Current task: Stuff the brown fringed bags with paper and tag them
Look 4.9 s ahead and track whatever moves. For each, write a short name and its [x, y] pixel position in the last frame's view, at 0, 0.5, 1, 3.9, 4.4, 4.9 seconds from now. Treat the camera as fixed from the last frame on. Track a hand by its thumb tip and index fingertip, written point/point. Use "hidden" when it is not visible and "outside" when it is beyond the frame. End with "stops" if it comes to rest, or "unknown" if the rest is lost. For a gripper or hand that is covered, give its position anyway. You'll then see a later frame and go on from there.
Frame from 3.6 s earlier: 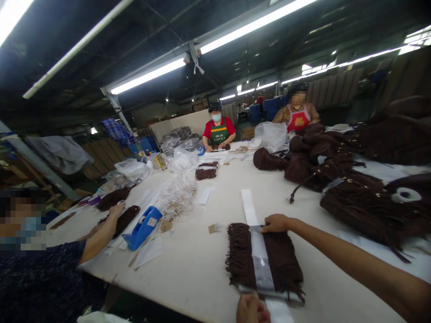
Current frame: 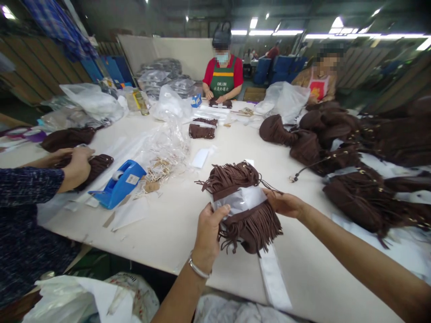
brown fringed bag with white paper band: [242, 206] [252, 206] [240, 186] [208, 123] stops
brown fringed bag with wrapped straps: [275, 131] [275, 131] [275, 131] [264, 133] [274, 205] [278, 202]
left hand: [231, 205]/[229, 197] [224, 189]/[234, 197] [221, 182]/[228, 182] [243, 178]/[239, 171] [267, 200]/[268, 194] [295, 190]/[288, 187]
right hand: [271, 194]/[257, 192] [267, 196]/[262, 198] [259, 182]/[254, 186] [291, 123]/[290, 121] [338, 208]/[326, 201] [340, 197]/[331, 190]

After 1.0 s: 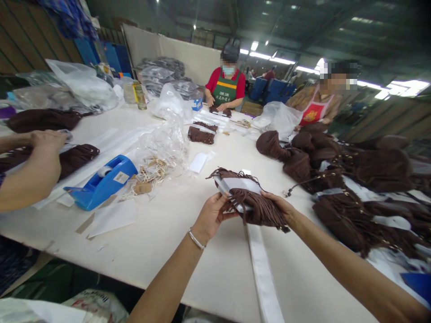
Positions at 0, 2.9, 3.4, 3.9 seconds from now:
brown fringed bag with white paper band: [248, 199] [211, 128] stops
brown fringed bag with wrapped straps: [271, 145] [271, 141] [285, 215] [296, 217]
left hand: [230, 194]/[235, 193] [243, 189]/[240, 181] [265, 215]/[266, 208] [298, 208]/[290, 203]
right hand: [261, 196]/[255, 199] [293, 141]/[291, 140] [331, 229]/[320, 220] [337, 218]/[327, 210]

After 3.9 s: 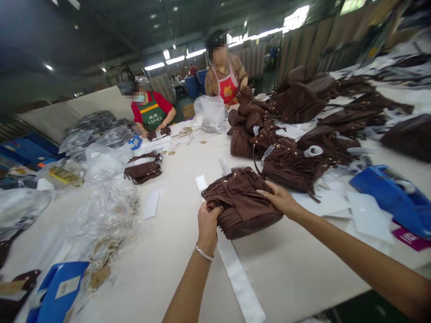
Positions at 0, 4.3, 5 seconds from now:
brown fringed bag with wrapped straps: [242, 203] [227, 258] [223, 231]
right hand: [258, 191]/[254, 184] [232, 217]/[231, 212] [230, 208]/[228, 210]

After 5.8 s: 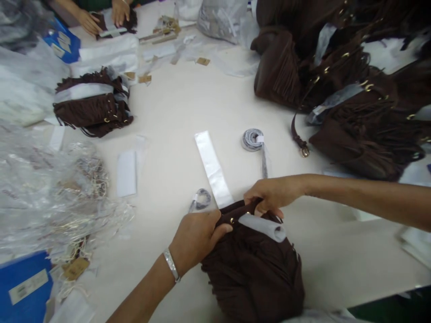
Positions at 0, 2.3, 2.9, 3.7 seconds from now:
brown fringed bag with wrapped straps: [255, 267] [251, 275] stops
left hand: [227, 226]/[215, 227] outside outside unknown
right hand: [262, 218]/[254, 215] outside outside unknown

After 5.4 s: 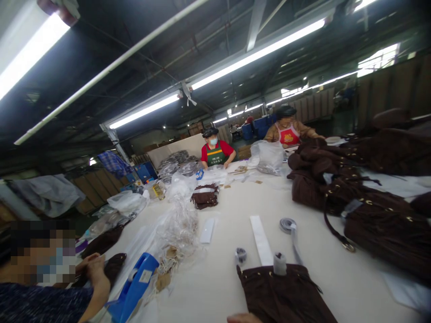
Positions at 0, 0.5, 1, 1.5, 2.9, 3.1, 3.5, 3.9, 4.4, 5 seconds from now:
brown fringed bag with wrapped straps: [286, 296] [286, 296] [286, 296] [286, 296] [270, 300] [269, 298] [269, 296] [267, 286] stops
brown cardboard hang tag with string: hidden hidden [248, 274] [250, 222] hidden hidden hidden hidden hidden hidden

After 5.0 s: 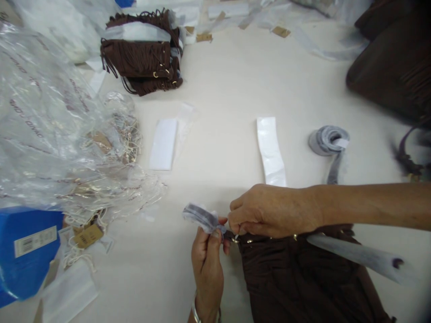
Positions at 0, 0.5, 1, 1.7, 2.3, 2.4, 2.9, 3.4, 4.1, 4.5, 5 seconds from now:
brown fringed bag with wrapped straps: [310, 283] [304, 283] [305, 286] [309, 295] [315, 298] stops
brown cardboard hang tag with string: hidden hidden hidden hidden [231, 240] [231, 243] [237, 228] [242, 214] [243, 227] [246, 226] [251, 224]
left hand: [216, 229]/[222, 225] [217, 226]/[221, 218] [215, 241]/[215, 235] [217, 253]/[225, 261] [234, 249]/[228, 240] [232, 244]/[234, 249] [221, 248]/[228, 255] [211, 258]/[220, 269] [222, 250]/[216, 221] [221, 248]/[212, 220] [227, 253]/[218, 222]
right hand: [248, 227]/[246, 238] [240, 229]/[238, 239] [237, 231]/[238, 233] [238, 234]/[231, 231] [234, 244]/[233, 247] [235, 245]/[234, 246] [241, 221]/[239, 225] [251, 217]/[243, 213] [263, 226]/[232, 232] [254, 233]/[234, 240] [263, 221]/[250, 226]

